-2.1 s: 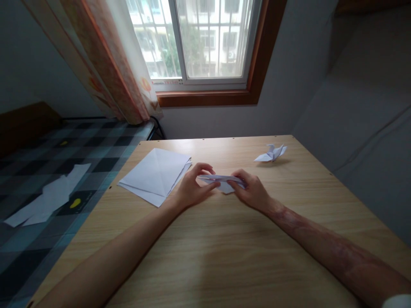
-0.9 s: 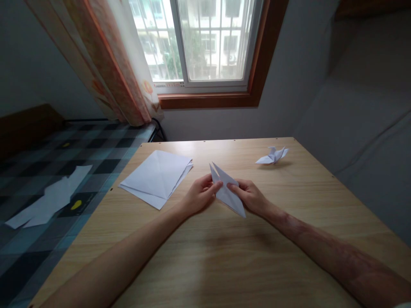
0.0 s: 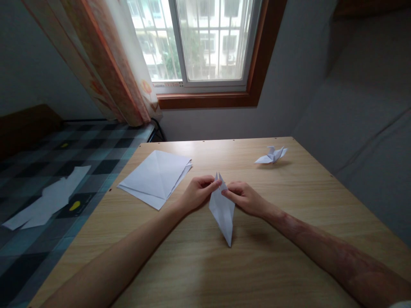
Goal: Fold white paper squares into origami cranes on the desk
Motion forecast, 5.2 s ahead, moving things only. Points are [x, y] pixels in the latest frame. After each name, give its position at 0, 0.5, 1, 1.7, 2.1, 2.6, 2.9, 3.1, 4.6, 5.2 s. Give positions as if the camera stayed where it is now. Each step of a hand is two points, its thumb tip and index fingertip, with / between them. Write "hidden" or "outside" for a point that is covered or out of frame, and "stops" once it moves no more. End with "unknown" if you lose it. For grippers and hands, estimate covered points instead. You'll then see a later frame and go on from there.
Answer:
partly folded white origami paper: [222, 206] [223, 202] [221, 201] [221, 188] [222, 188] [222, 189] [223, 189] [224, 188] [223, 194] [224, 196]
left hand: [223, 182]/[221, 191] [226, 189]/[225, 191] [225, 192]/[223, 195] [217, 183]/[209, 192] [214, 183]/[213, 183] [221, 193]/[217, 190] [222, 195]/[220, 189] [221, 194]/[221, 184] [217, 187]/[218, 189] [219, 189]/[219, 191]
right hand: [222, 192]/[232, 203] [224, 189]/[224, 194] [224, 186]/[226, 188] [230, 185]/[231, 183] [233, 186]/[228, 180] [226, 191]/[224, 182] [226, 191]/[225, 182] [226, 191]/[227, 182] [227, 189]/[228, 189] [230, 189]/[231, 192]

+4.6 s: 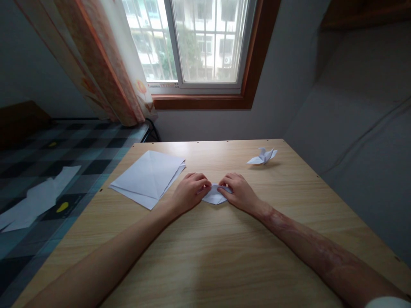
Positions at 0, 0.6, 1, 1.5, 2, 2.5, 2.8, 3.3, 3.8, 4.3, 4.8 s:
partly folded white origami paper: [215, 194] [216, 196] [217, 195] [219, 190] [220, 189] [217, 188] stops
left hand: [210, 187]/[210, 190] [211, 189]/[212, 192] [212, 189]/[211, 191] [211, 189]/[212, 189] [217, 199]/[215, 194] [210, 188]/[212, 188] [214, 196]/[215, 190] [208, 189]/[209, 188] [212, 190]/[212, 192] stops
right hand: [219, 189]/[220, 190] [222, 190]/[223, 192] [221, 190]/[221, 192] [225, 187]/[228, 189] [224, 184]/[230, 190] [225, 186]/[219, 187] [221, 190]/[220, 192] [220, 190]/[217, 190] [220, 187]/[221, 190] [219, 191]/[220, 194] [219, 188]/[221, 189]

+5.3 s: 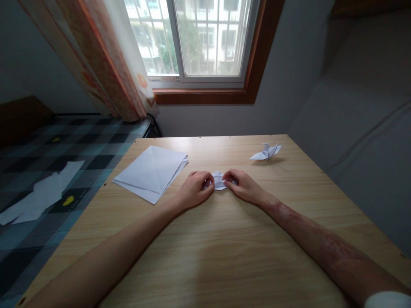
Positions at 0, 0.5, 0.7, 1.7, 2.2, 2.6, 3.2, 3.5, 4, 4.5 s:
partly folded white origami paper: [218, 181] [219, 181] [218, 181] [218, 180] [218, 180] [219, 181] [219, 181] [219, 181] [219, 187] [215, 190]
left hand: [214, 184]/[214, 186] [216, 184]/[214, 188] [214, 183]/[213, 187] [213, 183]/[210, 186] [211, 183]/[212, 184] [210, 188]/[220, 190] [208, 188]/[221, 187] [205, 191]/[216, 191] [214, 186]/[210, 186] [214, 186]/[216, 188]
right hand: [225, 183]/[224, 182] [224, 183]/[224, 184] [225, 183]/[224, 185] [224, 182]/[222, 185] [226, 182]/[222, 186] [228, 182]/[222, 186] [232, 183]/[227, 186] [228, 184]/[226, 186] [231, 190]/[225, 194] [227, 188]/[220, 189]

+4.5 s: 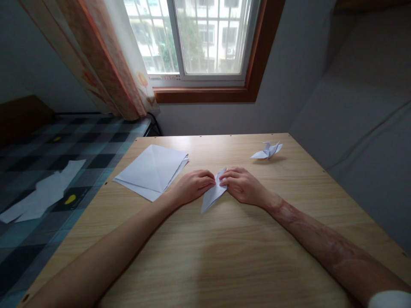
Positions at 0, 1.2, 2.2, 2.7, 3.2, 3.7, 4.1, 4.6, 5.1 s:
left hand: [214, 185]/[217, 187] [212, 193]/[214, 195] [215, 193]/[213, 194] [211, 192]/[211, 194] [212, 192]/[204, 194] [215, 190]/[211, 193] [213, 192]/[204, 194] [212, 191]/[202, 195] [209, 193]/[203, 193]

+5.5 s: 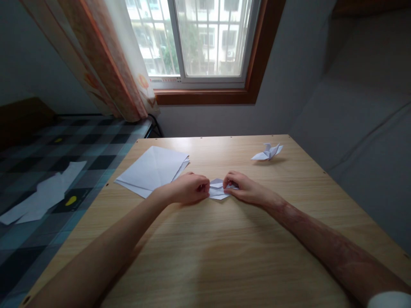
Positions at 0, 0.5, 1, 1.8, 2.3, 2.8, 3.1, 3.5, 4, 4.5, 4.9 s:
left hand: [206, 195]/[204, 197] [208, 196]/[216, 195] [210, 197]/[218, 200] [208, 196]/[220, 199] [205, 196]/[215, 202] [214, 190]/[209, 195] [219, 196]/[211, 185] [219, 198]/[210, 191] [216, 183]/[214, 185] [210, 197]/[219, 191] [213, 190]/[216, 190]
right hand: [226, 190]/[225, 191] [226, 190]/[225, 189] [228, 191]/[224, 188] [235, 189]/[230, 190] [232, 192]/[231, 189] [232, 191]/[224, 186] [226, 187]/[225, 188] [226, 188]/[224, 187] [226, 187]/[224, 186] [228, 194]/[223, 192] [228, 191]/[223, 191]

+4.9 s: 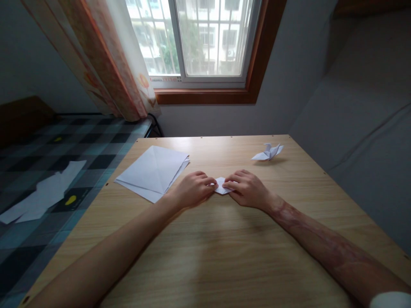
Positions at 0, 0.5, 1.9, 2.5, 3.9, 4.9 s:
left hand: [213, 190]/[216, 189] [217, 196]/[218, 197] [219, 192]/[215, 194] [217, 191]/[211, 195] [216, 190]/[211, 193] [216, 191]/[225, 193]
right hand: [228, 191]/[223, 191] [226, 197]/[225, 196] [228, 190]/[232, 191] [227, 189]/[232, 190] [227, 189]/[232, 189] [233, 189]/[234, 193]

